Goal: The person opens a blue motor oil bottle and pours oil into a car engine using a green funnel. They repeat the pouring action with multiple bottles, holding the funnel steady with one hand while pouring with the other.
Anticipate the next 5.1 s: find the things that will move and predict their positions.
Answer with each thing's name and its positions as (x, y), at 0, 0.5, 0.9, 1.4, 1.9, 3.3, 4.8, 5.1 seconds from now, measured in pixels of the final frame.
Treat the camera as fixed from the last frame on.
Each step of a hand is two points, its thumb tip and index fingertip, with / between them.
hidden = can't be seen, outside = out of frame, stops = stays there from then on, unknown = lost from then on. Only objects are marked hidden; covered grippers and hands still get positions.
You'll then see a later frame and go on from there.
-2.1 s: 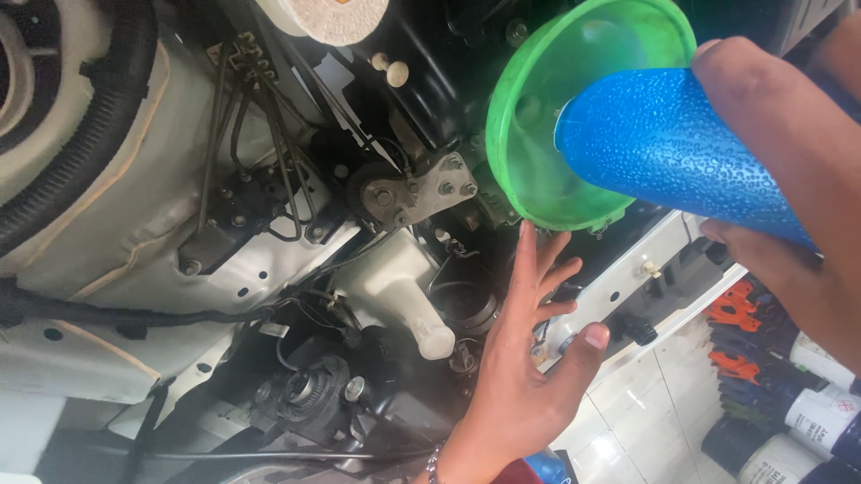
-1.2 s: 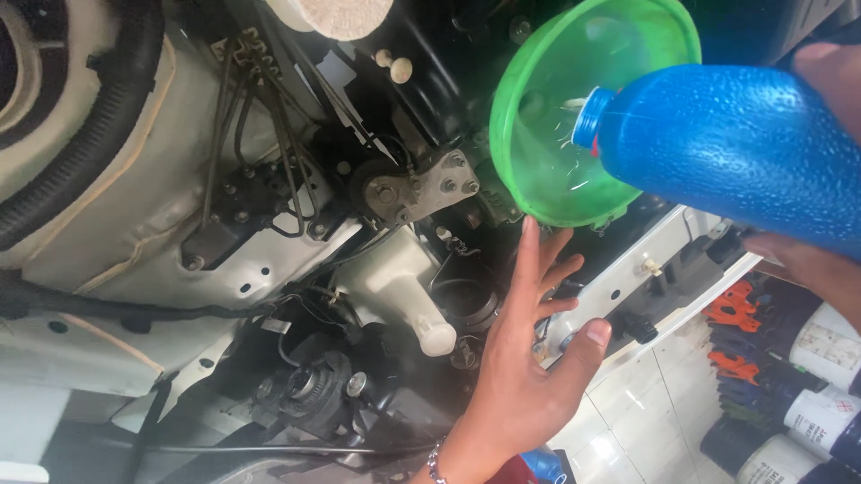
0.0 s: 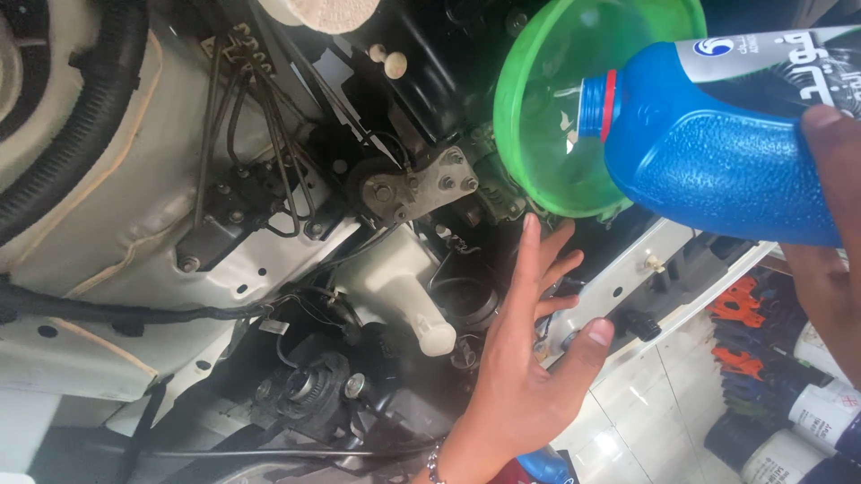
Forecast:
blue motor oil bottle with red neck ring: (740, 137) (744, 138) (748, 140) (756, 142) (748, 141) outside (772, 76) (737, 71)
left hand: (606, 327)/(521, 214) (606, 329)/(525, 213) (611, 331)/(527, 211) (614, 332)/(526, 213) (617, 332)/(529, 212) (693, 214)/(778, 27) (728, 232)/(763, 99) (702, 235)/(744, 100)

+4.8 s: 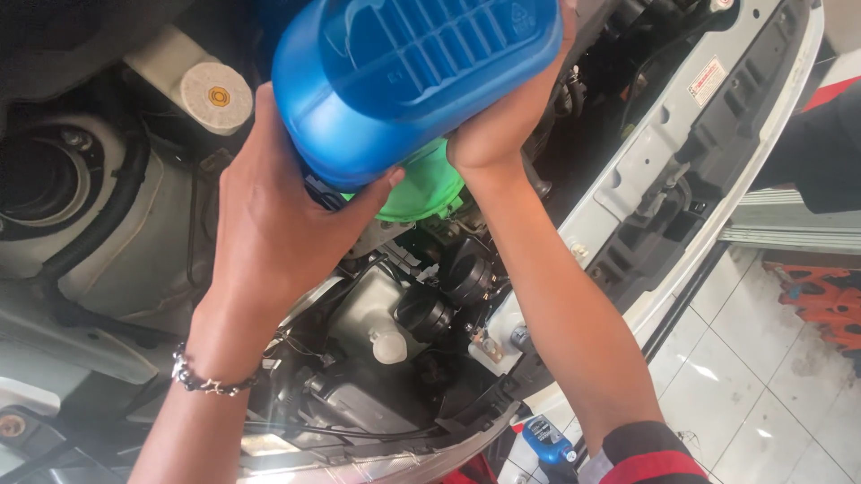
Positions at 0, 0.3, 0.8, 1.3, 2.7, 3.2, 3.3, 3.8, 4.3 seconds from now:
blue motor oil bottle with red neck ring: (404, 94) (405, 97) (451, 221) (441, 252) outside outside outside outside outside
left hand: (396, 174)/(314, 104) (399, 182)/(325, 107) (372, 242)/(380, 175) (348, 308)/(329, 257) outside outside outside outside outside
right hand: (474, 56)/(553, 10) (516, 61)/(549, 11) (541, 136)/(484, 113) (483, 261)/(462, 199) outside outside outside outside outside

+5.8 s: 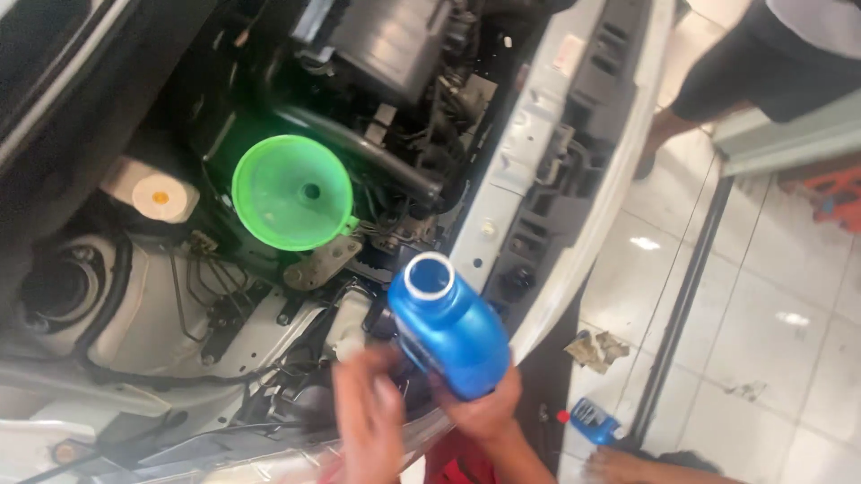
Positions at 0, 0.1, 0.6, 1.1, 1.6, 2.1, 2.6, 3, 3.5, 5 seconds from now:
blue motor oil bottle: (451, 329) (455, 308) (434, 233) (419, 217) (409, 213) (410, 207) (414, 210) (418, 214) stops
left hand: (389, 380)/(376, 352) (327, 315)/(319, 302) (266, 243)/(247, 229) (266, 242)/(244, 228) (272, 243)/(224, 212) (273, 245)/(227, 214) stops
right hand: (434, 377)/(470, 338) (445, 357)/(479, 312) (437, 285)/(459, 218) (414, 262)/(434, 191) (397, 256)/(418, 180) (396, 251)/(416, 173) (400, 251)/(420, 172) (402, 257)/(425, 176) stops

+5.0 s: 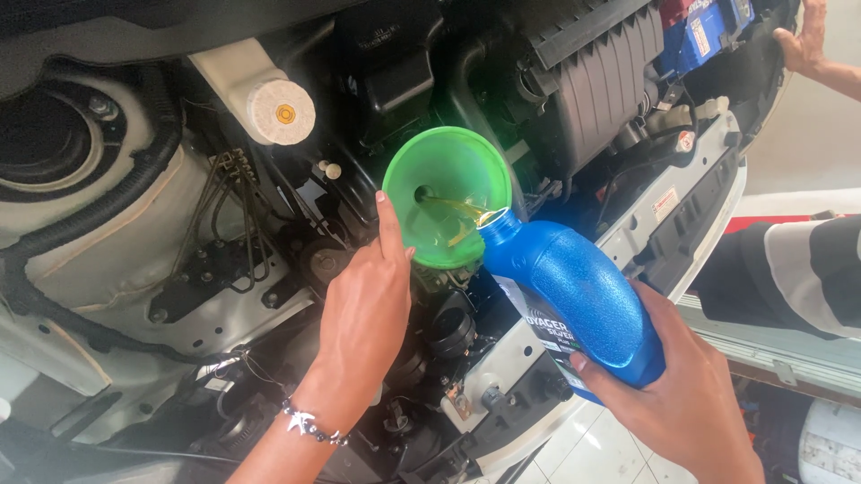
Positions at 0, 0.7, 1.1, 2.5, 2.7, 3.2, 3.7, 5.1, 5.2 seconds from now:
blue motor oil bottle: (572, 307) (574, 290) (574, 283) (554, 254) (549, 257) (524, 259) (509, 276) (519, 290) (523, 283)
left hand: (408, 256)/(378, 197) (411, 261)/(377, 200) (419, 264)/(378, 199) (425, 272)/(378, 198) (424, 272)/(377, 200) (422, 271)/(375, 200) (383, 289)/(371, 196) (383, 283)/(376, 197) (384, 279)/(376, 197)
right hand: (575, 358)/(630, 283) (578, 346)/(636, 274) (583, 342)/(630, 260) (584, 315)/(592, 214) (585, 319)/(573, 217) (562, 323)/(543, 222) (550, 327)/(532, 226) (560, 338)/(539, 240) (564, 340)/(546, 243)

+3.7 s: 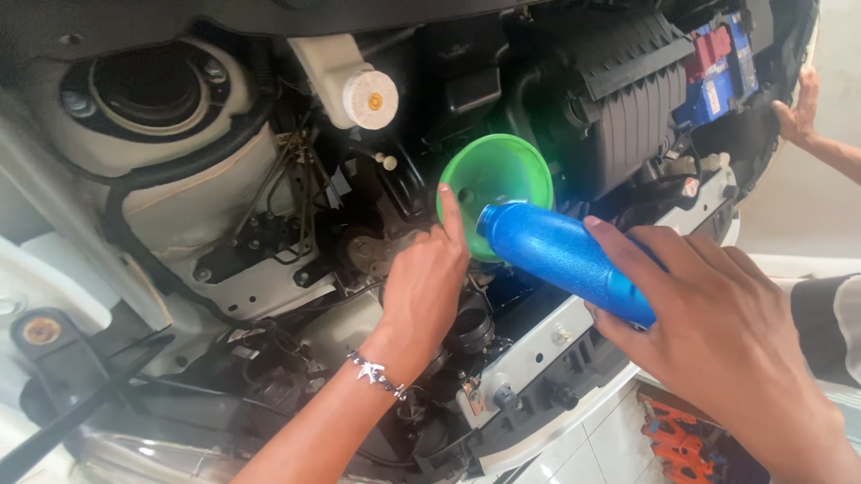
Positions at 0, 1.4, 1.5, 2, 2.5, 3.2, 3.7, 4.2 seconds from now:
blue motor oil bottle: (570, 261) (577, 274) (581, 269) (591, 281) (605, 274) stops
left hand: (432, 272)/(439, 184) (432, 267)/(442, 186) (433, 263)/(442, 187) (441, 257)/(443, 188) (463, 250)/(443, 189) (464, 250)/(442, 191) stops
right hand: (601, 309)/(599, 218) (607, 321)/(604, 230) (610, 323)/(610, 233) (615, 333)/(628, 250) (621, 329)/(637, 248) (631, 324)/(648, 245) (635, 322)/(655, 247) (622, 325)/(667, 253)

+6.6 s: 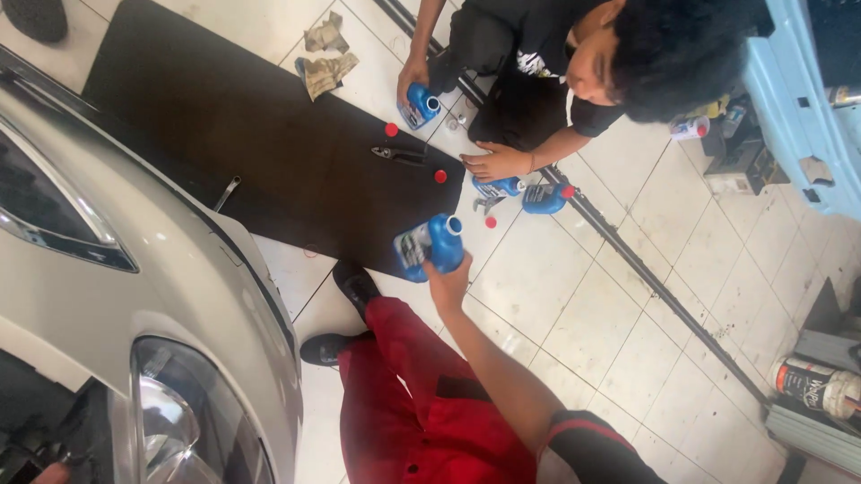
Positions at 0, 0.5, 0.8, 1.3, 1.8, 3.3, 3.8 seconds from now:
blue motor oil bottle: (429, 247) (469, 202) (502, 190) (510, 188) (494, 193) outside outside
blue motor oil bottle: (420, 106) (420, 106) (420, 106) (420, 106) (468, 147) hidden outside
right hand: (426, 262)/(458, 248) (460, 212)/(492, 210) (476, 197)/(509, 197) (488, 202)/(510, 201) (476, 202)/(504, 207) outside outside

